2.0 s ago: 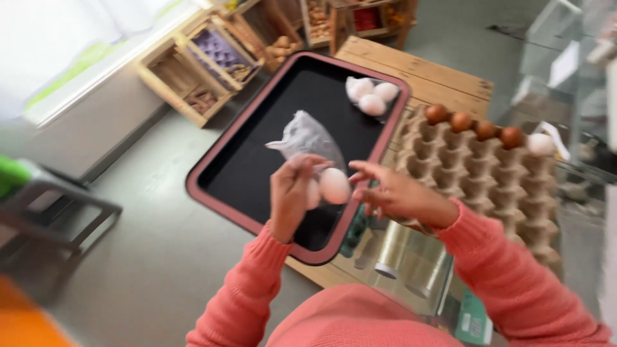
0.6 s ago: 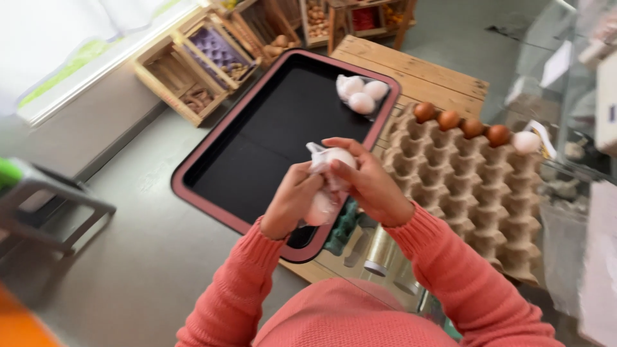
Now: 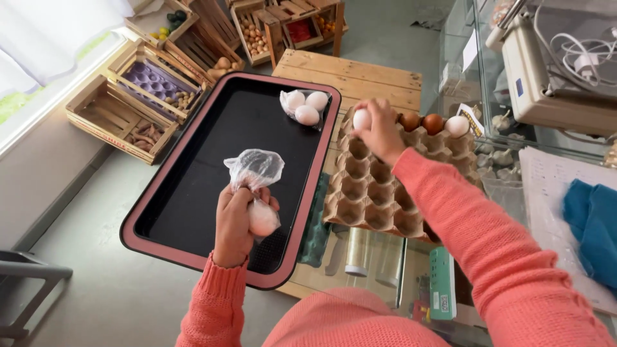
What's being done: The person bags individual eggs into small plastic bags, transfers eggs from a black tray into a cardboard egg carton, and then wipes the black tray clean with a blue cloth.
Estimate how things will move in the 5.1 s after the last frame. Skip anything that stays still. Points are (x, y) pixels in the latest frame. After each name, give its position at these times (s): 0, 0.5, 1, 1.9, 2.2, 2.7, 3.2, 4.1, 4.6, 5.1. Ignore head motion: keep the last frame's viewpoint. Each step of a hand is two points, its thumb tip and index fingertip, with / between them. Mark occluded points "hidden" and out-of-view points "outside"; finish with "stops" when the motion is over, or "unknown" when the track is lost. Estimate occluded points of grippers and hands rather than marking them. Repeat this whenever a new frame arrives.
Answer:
small clear plastic bag: (256, 181) (248, 176) (249, 167) (289, 209) (281, 191) (295, 187) (405, 190) (550, 233) (512, 219) (511, 207)
white egg: (262, 220) (259, 215) (273, 208) (296, 186) (353, 141) (386, 130) (388, 135) stops
left hand: (254, 195)/(257, 197) (250, 189)/(252, 189) (264, 184)/(267, 171) (278, 210)/(293, 210) (267, 212)/(273, 206) (303, 210)/(297, 200) (380, 196)/(349, 165) (554, 208)/(545, 186) (495, 199)/(514, 196) (280, 101)/(286, 108)
right hand: (350, 135)/(356, 111) (354, 142)/(357, 121) (271, 228)/(291, 241) (279, 199)/(279, 169) (349, 149)/(354, 124) (376, 141)/(384, 122) (438, 212)/(431, 188) (556, 258)/(550, 245) (486, 273)/(501, 236) (477, 255)/(480, 221)

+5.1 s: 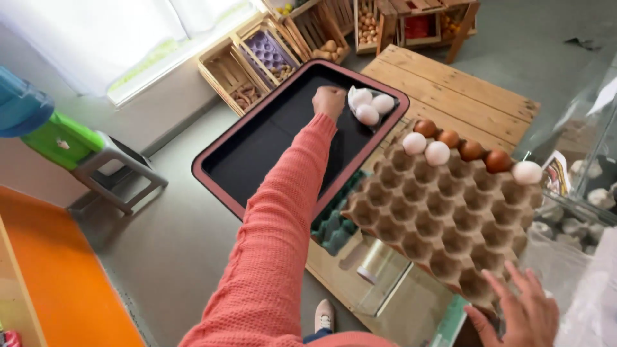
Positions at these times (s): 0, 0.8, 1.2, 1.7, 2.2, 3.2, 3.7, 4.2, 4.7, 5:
small clear plastic bag: (369, 105) (357, 109) (305, 144) (268, 179) (277, 187) (283, 193) stops
white egg: (361, 98) (352, 103) (303, 138) (266, 176) (275, 180) (280, 188) stops
white egg: (383, 104) (367, 106) (315, 143) (303, 163) (290, 185) hidden hidden hidden hidden hidden
white egg: (367, 115) (356, 122) (300, 157) (260, 189) (270, 197) (283, 207) stops
left hand: (340, 95)/(343, 103) (352, 92)/(337, 97) (309, 126)/(303, 126) (277, 172)/(271, 166) (278, 170)/(276, 168) (282, 173)/(286, 168) (284, 176)/(288, 171) (284, 174)/(290, 169) (279, 180)/(288, 175) (279, 174)/(284, 168)
right hand: (469, 304)/(488, 273) (387, 256)/(388, 228) (321, 164)/(322, 161) (266, 168)/(269, 164) (282, 170)/(300, 178) (287, 175)/(285, 171) stops

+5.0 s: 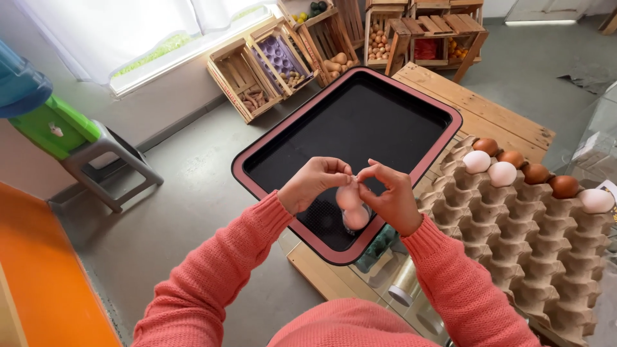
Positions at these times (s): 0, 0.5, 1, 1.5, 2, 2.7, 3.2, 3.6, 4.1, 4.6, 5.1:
small clear plastic bag: (352, 202) (350, 198) (353, 201) (351, 194) (350, 195) (355, 196) (345, 205) (351, 191) (345, 192) (339, 184) (347, 181)
white egg: (348, 197) (347, 194) (352, 196) (347, 188) (344, 187) (347, 186) (348, 186) (482, 156) (529, 187) stops
white egg: hidden hidden (368, 203) (367, 203) (369, 205) hidden hidden (367, 200) (360, 200) (364, 193) (344, 176)
white egg: (356, 217) (351, 216) (346, 218) (345, 215) (347, 217) (347, 219) (342, 217) (344, 210) (342, 210) (341, 204) (353, 209)
left hand: (354, 181)/(356, 174) (353, 173)/(355, 171) (342, 186)/(339, 186) (331, 172)/(333, 175) (366, 203)/(345, 169) (356, 204)/(353, 165) (335, 201)/(342, 204) (353, 181)/(360, 182) (346, 178)/(354, 179) (332, 171)/(334, 169) (360, 181)/(347, 162)
right hand: (359, 183)/(357, 180) (358, 181)/(359, 179) (360, 183)/(369, 188) (373, 178)/(367, 182) (355, 195)/(365, 191) (371, 202)/(357, 180) (340, 202)/(340, 173) (453, 171)/(476, 147) (510, 190)/(533, 182) (357, 189)/(360, 186) (358, 189)/(358, 195)

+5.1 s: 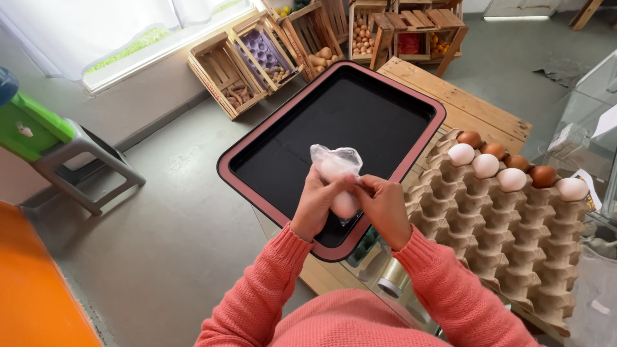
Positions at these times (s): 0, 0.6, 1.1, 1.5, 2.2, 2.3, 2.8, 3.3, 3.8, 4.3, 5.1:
small clear plastic bag: (337, 176) (342, 198) (355, 189) (338, 179) (339, 173) (340, 172) (356, 182) (376, 171) (362, 174) (345, 158) (518, 214)
white egg: (335, 172) (339, 168) (360, 177) (451, 173) (536, 192) (541, 187) (543, 194) stops
white egg: (344, 204) (333, 212) (328, 206) (324, 202) (327, 202) (331, 200) (346, 203) (339, 176) (375, 179) (457, 154) (569, 208)
left hand: (351, 176)/(338, 157) (337, 189)/(351, 186) (336, 189)/(349, 191) (327, 181)/(330, 184) (325, 177)/(338, 172) (330, 176)/(342, 168) (370, 182)/(362, 177) (336, 178)/(342, 163) (346, 160)/(346, 150) (302, 143)/(304, 142) (459, 224)/(445, 218)
right hand: (349, 184)/(349, 190) (346, 192)/(338, 171) (345, 187)/(353, 163) (432, 184)/(464, 158) (524, 188)/(542, 181) (515, 187)/(556, 167) (351, 156)/(362, 163) (405, 141)/(395, 151) (388, 146)/(370, 155) (478, 143)/(467, 145) outside/(584, 181)

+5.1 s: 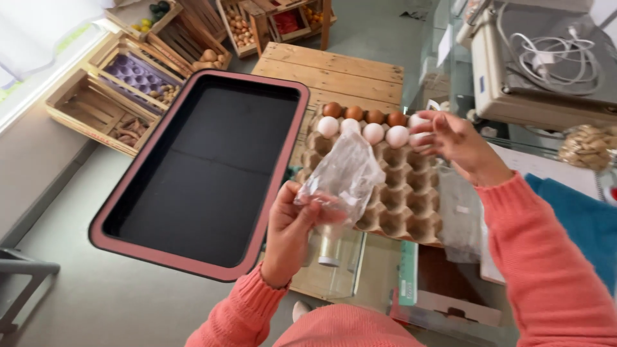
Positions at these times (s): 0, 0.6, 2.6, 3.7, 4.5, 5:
black baking tray with pink rim: (204, 170) (204, 170) (219, 170) (82, 214) (28, 330) outside
blue cloth: (577, 214) (577, 214) hidden (343, 163) outside outside
small clear plastic bag: (342, 178) (500, 204) (468, 207) hidden hidden hidden
left hand: (315, 201)/(304, 200) (465, 227)/(460, 213) (191, 237)/(142, 251) outside/(82, 337) outside outside
right hand: (434, 113)/(418, 114) (491, 158)/(495, 159) unknown

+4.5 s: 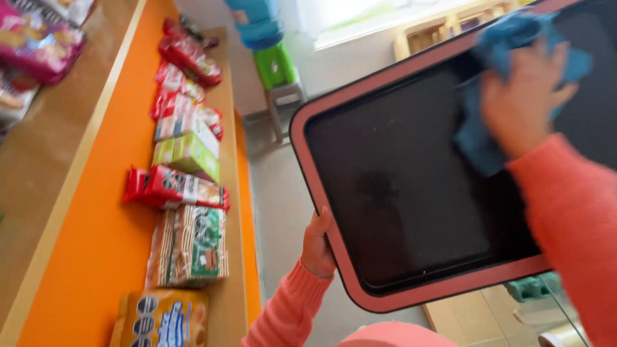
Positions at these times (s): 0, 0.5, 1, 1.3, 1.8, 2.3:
black baking tray with pink rim: (472, 154) (343, 122) (266, 178) (292, 159) (290, 164) (275, 192)
blue cloth: (511, 82) (304, 227) (435, 117) (252, 210) (241, 161) (351, 92)
left hand: (326, 208)/(344, 188) (252, 216)/(251, 188) (225, 272)/(200, 246) (235, 263)/(229, 236) (244, 299)/(240, 256) (229, 327)/(214, 292)
right hand: (483, 85)/(496, 65) (317, 233)/(295, 241) (427, 120)/(422, 114) (267, 226)/(238, 228) (269, 172)/(256, 146) (347, 107)/(348, 80)

